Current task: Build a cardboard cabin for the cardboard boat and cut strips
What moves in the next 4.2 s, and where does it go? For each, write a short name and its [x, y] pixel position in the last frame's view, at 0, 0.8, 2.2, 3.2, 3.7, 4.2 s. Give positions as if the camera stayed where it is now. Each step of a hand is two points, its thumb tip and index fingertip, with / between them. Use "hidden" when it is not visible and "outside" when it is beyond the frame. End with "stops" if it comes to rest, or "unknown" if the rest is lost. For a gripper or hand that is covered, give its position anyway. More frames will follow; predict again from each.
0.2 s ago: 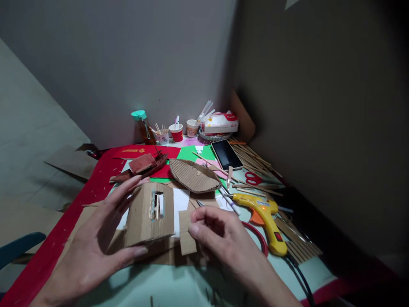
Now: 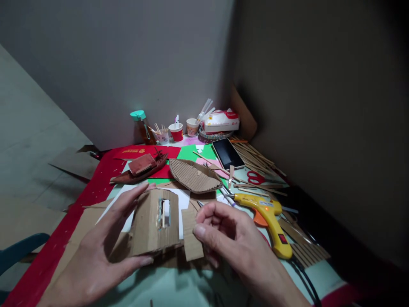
cardboard cabin: [155, 223] [169, 230] [170, 234] [173, 234] [171, 234] [162, 225]
small rectangular cardboard flap: [192, 235] [188, 229] [186, 232] [188, 231] [187, 231] [178, 221]
left hand: [147, 248]/[138, 189] [176, 252]/[168, 200] [172, 253]/[169, 203] [175, 250]/[174, 204] [174, 253]/[172, 203] [164, 247]/[159, 191]
right hand: [189, 226]/[198, 230] [188, 228]/[197, 226] [190, 233]/[196, 231] [196, 229]/[191, 216] [192, 228]/[184, 221] [196, 221]/[193, 209]

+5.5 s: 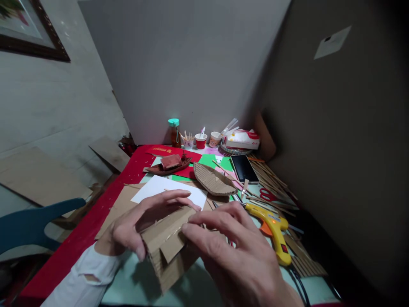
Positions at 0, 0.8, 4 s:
cardboard cabin: [171, 246] [179, 236] [166, 199]
small rectangular cardboard flap: [175, 244] [187, 244] [178, 187]
left hand: [137, 272]/[188, 195] [156, 276]/[191, 196] [174, 204]/[165, 172]
right hand: [201, 240]/[184, 234] [183, 263]/[179, 231] unknown

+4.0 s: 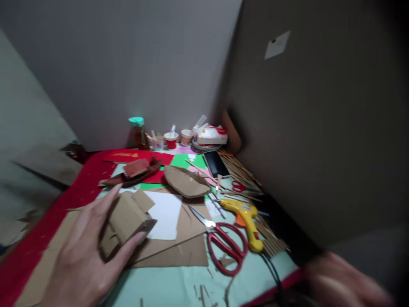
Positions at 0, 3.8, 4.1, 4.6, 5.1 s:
cardboard cabin: [127, 222] [163, 251] [164, 253] [165, 252] [151, 248]
small rectangular cardboard flap: [143, 201] [180, 235] [181, 236] [182, 237] [171, 237]
large red-handled scissors: [219, 237] hidden hidden hidden [228, 253]
left hand: [140, 224]/[122, 186] [167, 264]/[167, 228] [168, 267]/[170, 231] [169, 265]/[169, 229] [158, 268]/[151, 215]

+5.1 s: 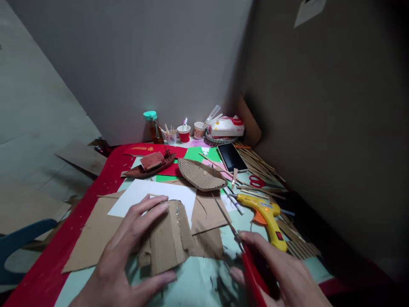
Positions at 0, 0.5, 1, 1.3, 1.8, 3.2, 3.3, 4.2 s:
cardboard cabin: [166, 237] [148, 248] outside outside [170, 299] [179, 263] [180, 264] [191, 266]
small rectangular cardboard flap: [185, 229] [171, 247] outside outside [170, 253] [207, 262] [208, 263] [202, 259]
large red-handled scissors: [243, 250] [222, 224] [229, 223] stops
left hand: [173, 257]/[166, 206] [146, 283]/[165, 214] outside/[181, 281] unknown
right hand: [242, 260]/[235, 234] [234, 235]/[222, 219] [191, 274]/[181, 262] [201, 268]/[191, 258] [210, 277]/[196, 231] [213, 242]/[216, 259] [213, 242]/[219, 263] [218, 240]/[229, 273]

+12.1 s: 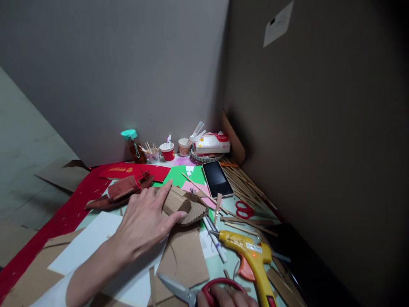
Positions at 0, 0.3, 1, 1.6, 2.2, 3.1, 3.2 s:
cardboard cabin: [177, 203] [175, 202] [170, 201] [173, 201] [176, 201] [119, 177] [108, 173]
cardboard boat hull: [188, 209] [188, 209] [174, 208] [176, 208] [180, 209] [126, 190] [114, 185]
left hand: [181, 207]/[169, 182] [180, 201]/[168, 177] [158, 209]/[163, 182] [155, 211]/[168, 184] [162, 217]/[166, 184] [98, 196]/[102, 168] [87, 191]/[91, 164]

